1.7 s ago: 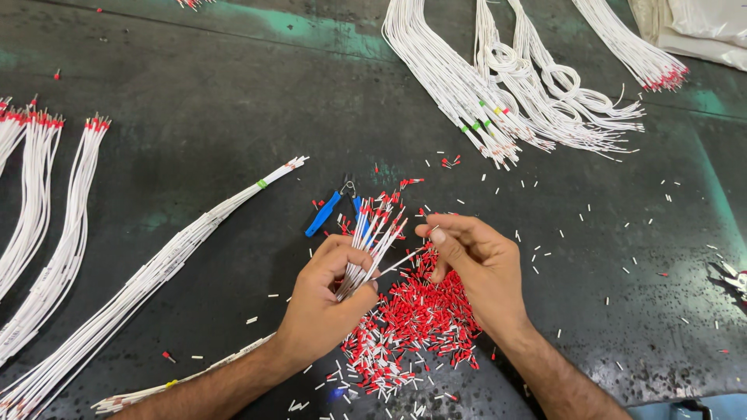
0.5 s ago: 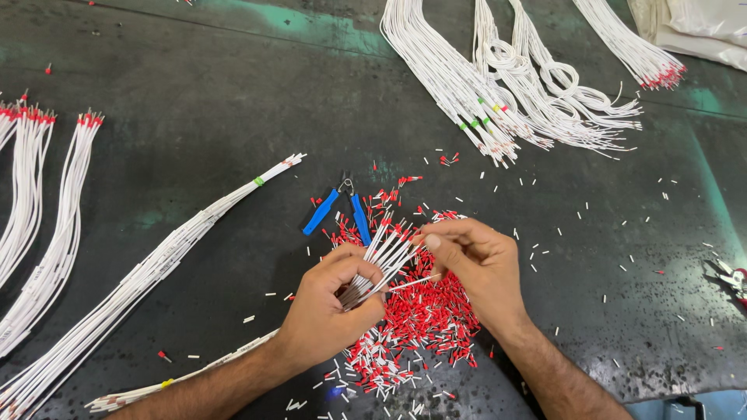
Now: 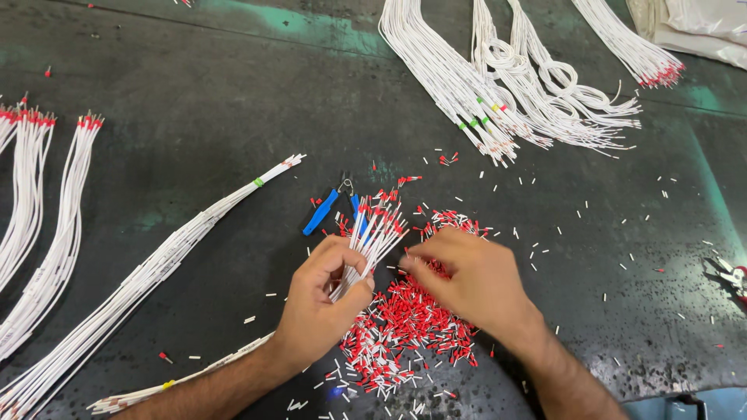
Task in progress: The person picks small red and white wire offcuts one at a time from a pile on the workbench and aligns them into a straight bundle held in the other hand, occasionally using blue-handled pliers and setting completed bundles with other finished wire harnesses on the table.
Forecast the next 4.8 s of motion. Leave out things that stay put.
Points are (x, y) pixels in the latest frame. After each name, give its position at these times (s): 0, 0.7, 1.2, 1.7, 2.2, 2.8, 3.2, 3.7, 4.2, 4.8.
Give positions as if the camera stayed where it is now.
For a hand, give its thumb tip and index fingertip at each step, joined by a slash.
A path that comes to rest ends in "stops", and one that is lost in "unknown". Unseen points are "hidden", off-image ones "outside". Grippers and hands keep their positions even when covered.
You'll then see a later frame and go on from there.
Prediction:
small red wire ferrule: hidden hidden (423, 240) (422, 244) (425, 249) (410, 257) hidden hidden hidden hidden
left hand: (369, 285)/(365, 280) (370, 281)/(365, 261) (367, 283)/(369, 266) (373, 286)/(373, 274) (370, 284)/(371, 274) (369, 285)/(370, 275) (368, 282)/(359, 271) (371, 275)/(374, 279) (373, 273)/(376, 281) (382, 279)/(377, 286)
right hand: (411, 266)/(417, 256) (428, 261)/(429, 252) (436, 247)/(430, 234) (438, 246)/(429, 237) (439, 250)/(433, 240) (422, 259)/(420, 250) (403, 272)/(410, 243) (406, 282)/(409, 270) (427, 257)/(425, 245) (436, 240)/(428, 226)

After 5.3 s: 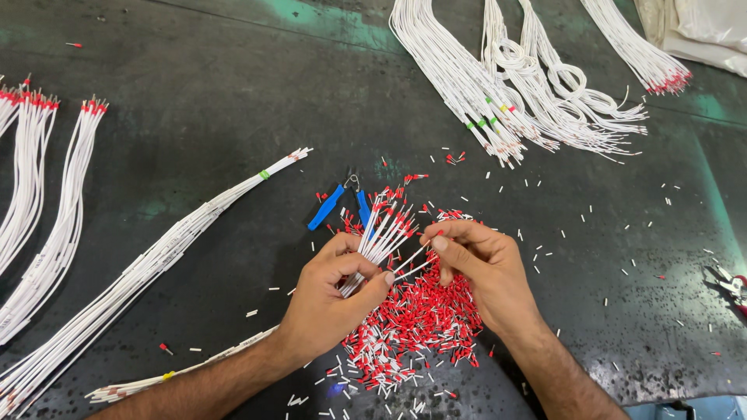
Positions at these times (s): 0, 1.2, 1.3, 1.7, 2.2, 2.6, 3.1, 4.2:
small red wire ferrule: (438, 234) (432, 239) (430, 240) (422, 251) hidden hidden hidden hidden
right hand: (442, 244)/(431, 235) (445, 241)/(435, 231) (443, 241)/(433, 230) (435, 247)/(423, 240) (405, 290)/(413, 274) (405, 301)/(404, 286) (441, 248)/(440, 238) (445, 236)/(436, 226)

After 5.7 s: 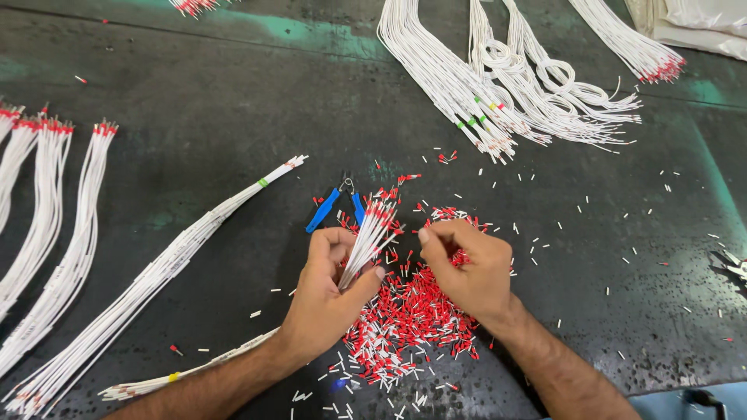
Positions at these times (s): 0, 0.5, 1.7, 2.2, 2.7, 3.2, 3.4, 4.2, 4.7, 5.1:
left hand: (378, 272)/(359, 245) (361, 262)/(370, 243) (362, 263)/(370, 247) (349, 258)/(353, 244) (364, 279)/(365, 272) (373, 283)/(375, 276) (375, 282)/(375, 275) (363, 277)/(368, 258) (360, 277)/(366, 270) (360, 276)/(366, 260)
right hand: (426, 234)/(428, 233) (417, 233)/(420, 207) (413, 248)/(415, 234) (420, 239)/(415, 230) (436, 236)/(432, 223) (422, 244)/(418, 233) (421, 250)/(415, 240) (399, 302)/(399, 275) (400, 300)/(407, 293) (408, 260)/(404, 251)

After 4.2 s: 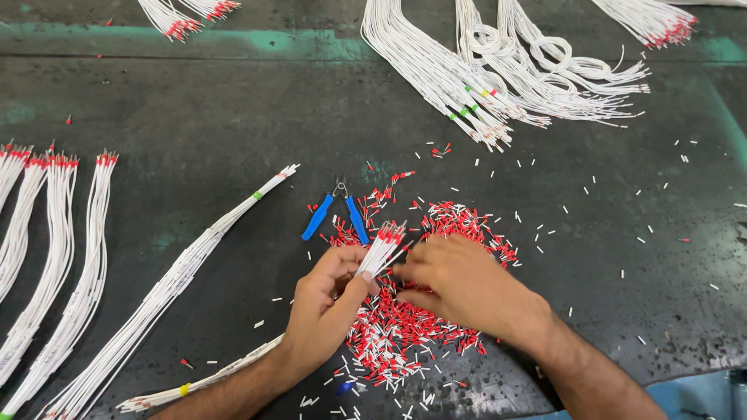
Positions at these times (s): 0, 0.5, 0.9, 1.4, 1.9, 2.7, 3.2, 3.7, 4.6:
white wire bundle with red tips and yellow tape: (372, 261) (362, 260) (355, 257) (363, 263) (366, 264) (366, 255) hidden outside (58, 304)
small red wire ferrule: hidden hidden (398, 247) (413, 229) (409, 236) hidden hidden hidden hidden
left hand: (364, 279)/(368, 260) (361, 280)/(367, 272) (361, 278)/(366, 262) (368, 282)/(373, 272) (370, 283)/(376, 271) (362, 265)/(369, 249) (212, 113)/(255, 87) outside/(34, 119) (80, 179)/(74, 187)
right hand: (401, 301)/(399, 274) (402, 299)/(408, 291) (407, 258)/(403, 249) (425, 232)/(415, 221) (423, 239)/(413, 226) (395, 236)/(396, 227) (378, 253)/(377, 243) stops

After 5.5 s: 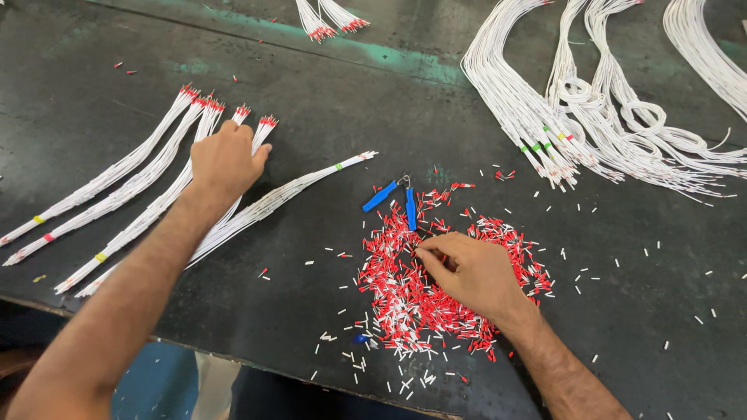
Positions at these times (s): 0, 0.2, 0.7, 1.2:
white wire bundle with red tips and yellow tape: (233, 198) (223, 210) stops
left hand: (273, 144)/(250, 141) (280, 183)/(257, 179) (249, 229)/(239, 232) (236, 221)/(233, 224)

